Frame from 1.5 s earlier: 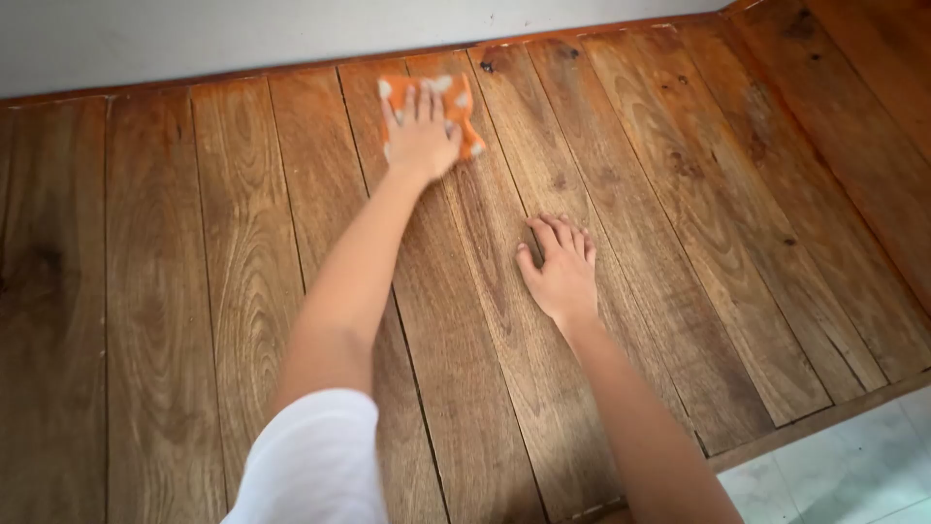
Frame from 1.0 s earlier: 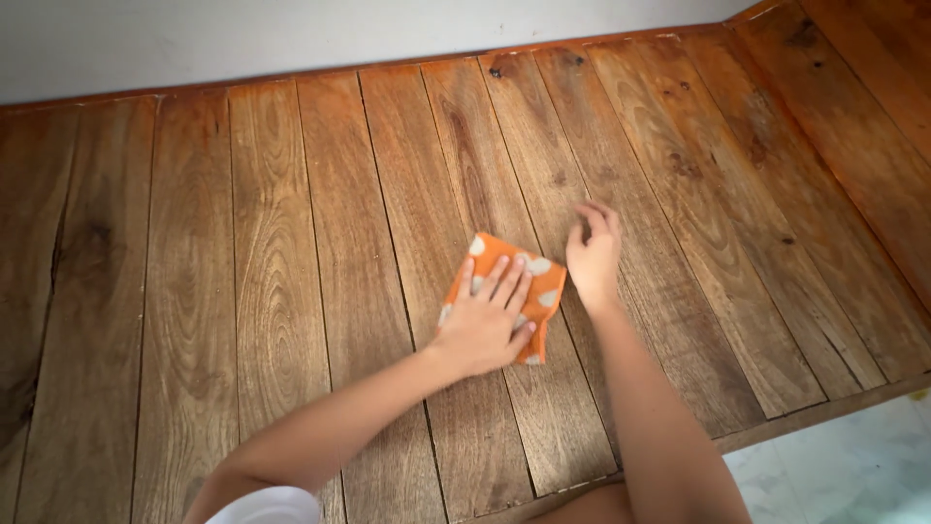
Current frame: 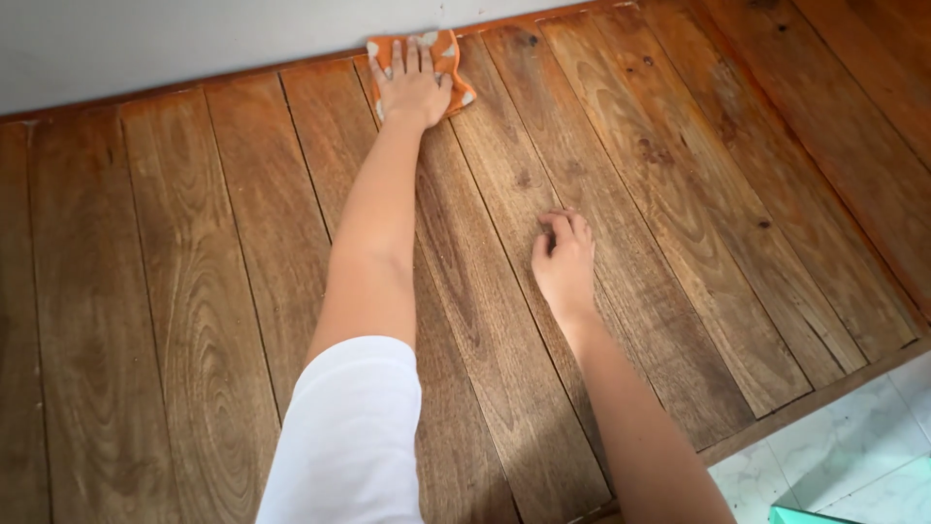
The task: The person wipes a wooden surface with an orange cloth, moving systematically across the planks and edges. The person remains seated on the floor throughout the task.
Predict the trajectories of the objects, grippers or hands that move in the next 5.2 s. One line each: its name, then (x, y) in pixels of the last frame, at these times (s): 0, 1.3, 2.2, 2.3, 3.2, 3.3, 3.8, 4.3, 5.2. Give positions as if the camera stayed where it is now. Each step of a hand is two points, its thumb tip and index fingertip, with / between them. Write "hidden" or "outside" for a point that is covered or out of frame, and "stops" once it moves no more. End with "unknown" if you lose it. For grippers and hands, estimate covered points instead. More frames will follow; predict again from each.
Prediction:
orange cloth with white spots: (417, 76) (495, 164) (505, 170) (526, 213) (621, 413) (669, 388) (613, 381) (556, 218) (670, 450)
left hand: (443, 78)/(422, 43) (526, 169)/(509, 131) (533, 181)/(521, 143) (553, 225)/(545, 186) (608, 383)/(616, 343) (550, 338)/(552, 299) (492, 313)/(494, 282) (494, 308)/(491, 272) (499, 313)/(494, 281)
right hand: (545, 237)/(544, 221) (581, 235)/(582, 222) (601, 230)/(592, 214) (606, 237)/(595, 222) (652, 373)/(641, 358) (694, 374)/(689, 353) (569, 384)/(591, 338) (516, 222)/(516, 186) (640, 482)/(634, 417)

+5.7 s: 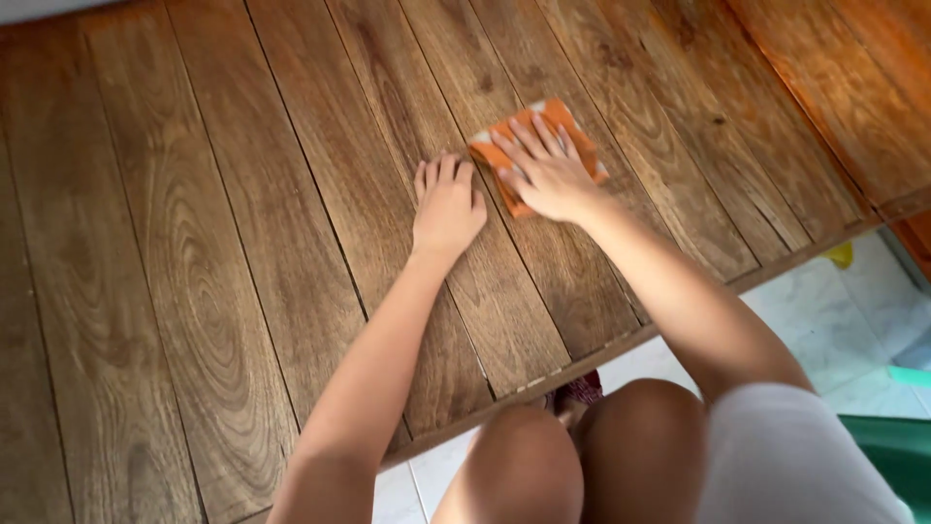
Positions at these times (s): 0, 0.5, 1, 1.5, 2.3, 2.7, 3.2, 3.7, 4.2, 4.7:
orange cloth with white spots: (537, 156) (511, 123) (579, 275) (522, 280) (460, 121) (541, 271) (619, 287) (618, 282) (564, 203) (486, 41)
left hand: (471, 193)/(466, 164) (454, 192)/(454, 171) (335, 269)/(319, 239) (353, 318)/(325, 285) (355, 309)/(330, 278) (343, 320)/(315, 288) (438, 219)/(411, 180) (471, 188)/(436, 146) (470, 172)/(431, 145) (471, 163)/(436, 137)
right hand: (500, 168)/(494, 131) (486, 130)/(482, 102) (568, 287)/(553, 262) (484, 303)/(478, 255) (429, 126)/(430, 98) (520, 288)/(511, 257) (598, 306)/(601, 253) (588, 303)/(589, 256) (535, 207)/(532, 170) (456, 35)/(454, 5)

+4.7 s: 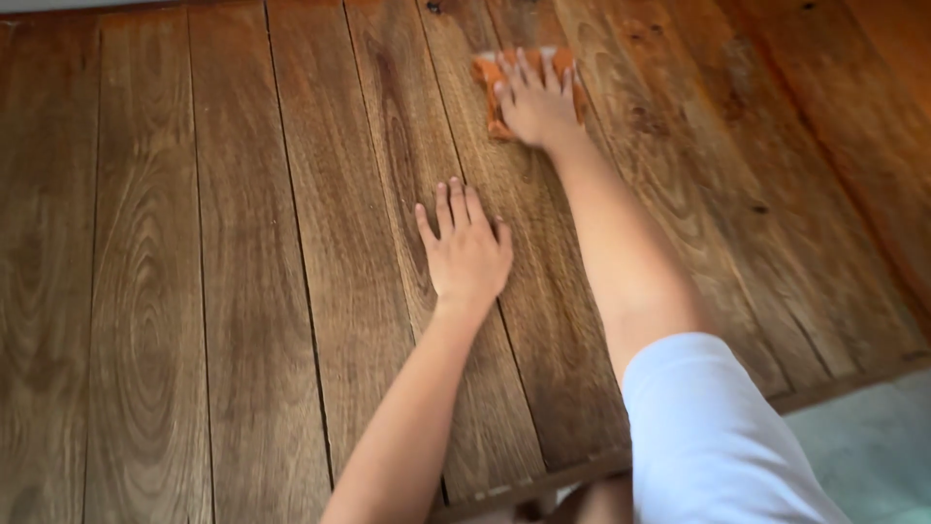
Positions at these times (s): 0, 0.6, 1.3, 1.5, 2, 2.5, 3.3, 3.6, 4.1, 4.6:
orange cloth with white spots: (531, 93) (571, 157) (662, 312) (631, 221) (584, 90) (649, 187) (694, 247) (652, 162) (619, 68) (618, 192)
left hand: (495, 221)/(462, 187) (496, 223)/(464, 187) (499, 224)/(468, 187) (498, 226)/(467, 188) (507, 219)/(470, 185) (510, 222)/(472, 187) (506, 222)/(464, 185) (508, 224)/(467, 186) (514, 219)/(473, 184) (504, 225)/(463, 190)
right hand: (500, 84)/(503, 53) (545, 164)/(552, 126) (622, 319)/(635, 264) (589, 224)/(601, 178) (553, 83)/(562, 50) (621, 182)/(630, 147) (645, 251)/(657, 207) (608, 160)/(620, 124) (581, 59)/(593, 29) (587, 190)/(593, 157)

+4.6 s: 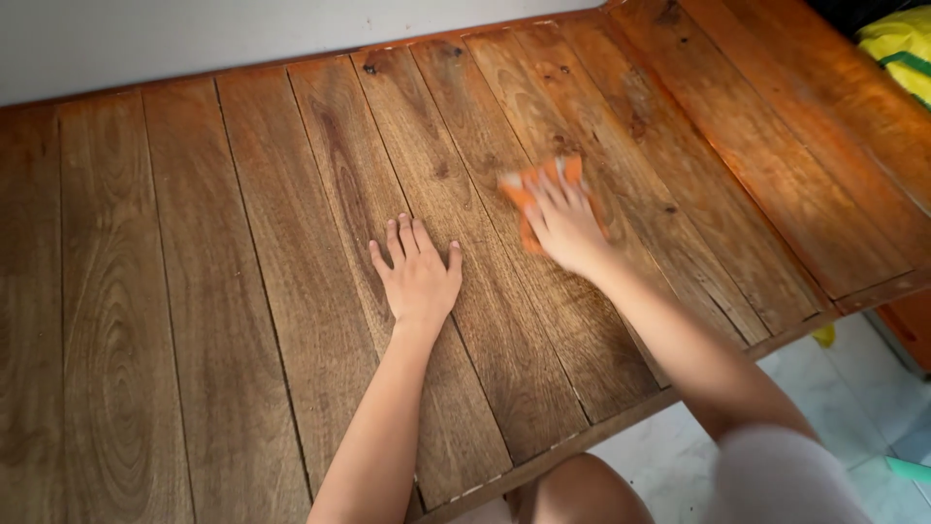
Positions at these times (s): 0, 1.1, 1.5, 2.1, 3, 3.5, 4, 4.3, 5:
orange cloth with white spots: (551, 205) (467, 195) (454, 149) (438, 109) (476, 336) (406, 218) (389, 127) (391, 118) (499, 487)
left hand: (451, 245)/(411, 217) (452, 240)/(419, 218) (453, 242)/(420, 216) (450, 240)/(416, 215) (428, 223)/(425, 219) (427, 224)/(403, 203) (427, 221)/(409, 204) (423, 216)/(406, 201) (409, 325)/(401, 318)
right hand: (524, 207)/(527, 177) (449, 184)/(452, 148) (435, 145)/(439, 114) (420, 111)/(425, 84) (464, 313)/(463, 265) (410, 195)/(406, 161) (384, 121)/(390, 92) (383, 116)/(388, 87) (446, 321)/(438, 281)

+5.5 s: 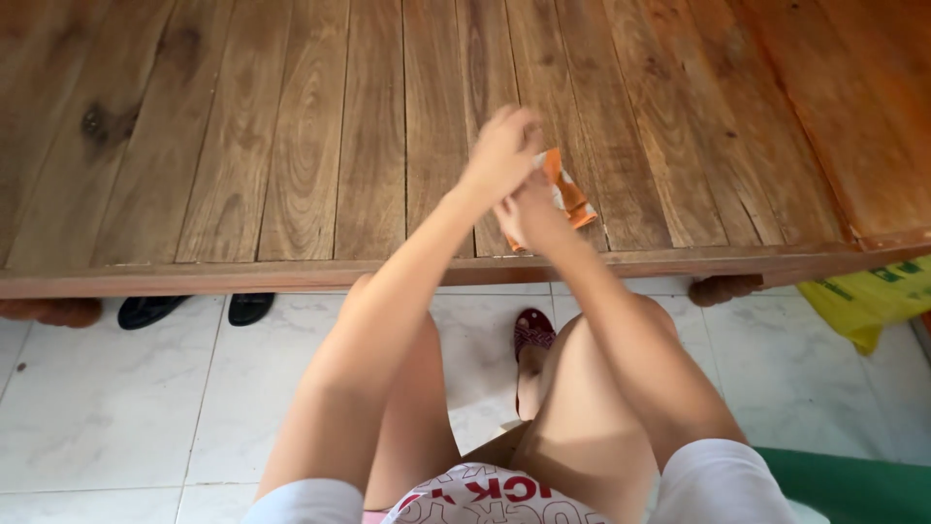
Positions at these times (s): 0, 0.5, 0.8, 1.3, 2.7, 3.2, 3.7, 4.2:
orange cloth with white spots: (547, 199) (547, 199) (547, 199) (526, 193) (589, 170) (666, 181) (758, 211) (684, 204)
left hand: (534, 137)/(536, 120) (742, 143)/(745, 140) (610, 128)/(623, 118) (484, 181)/(474, 152) (534, 199)/(530, 165) (540, 220)/(533, 170) (576, 225)/(572, 175) (590, 223)/(588, 183)
right hand: (488, 196)/(489, 174) (374, 288)/(329, 275) (468, 186)/(459, 154) (486, 208)/(494, 172) (566, 176)/(579, 151) (639, 188)/(643, 163) (733, 204)/(771, 197) (679, 214)/(718, 221)

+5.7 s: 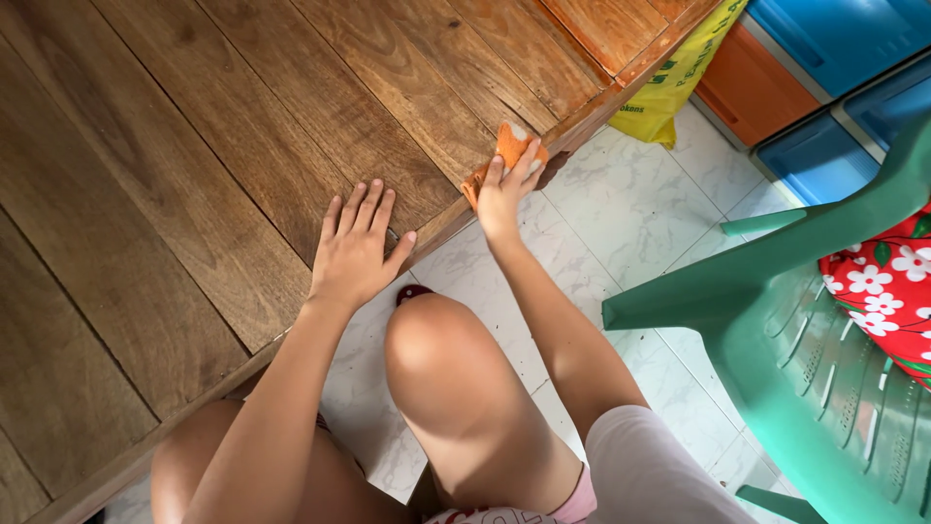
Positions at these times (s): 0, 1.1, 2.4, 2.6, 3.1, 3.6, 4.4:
orange cloth with white spots: (506, 162) (597, 107) (511, 171) (535, 152) (568, 133) (498, 192) (484, 193)
right hand: (498, 158)/(537, 141) (598, 92)/(631, 79) (512, 157)/(550, 141) (538, 142)/(573, 128) (568, 121)/(595, 108) (479, 201)/(491, 171) (468, 235)/(463, 202)

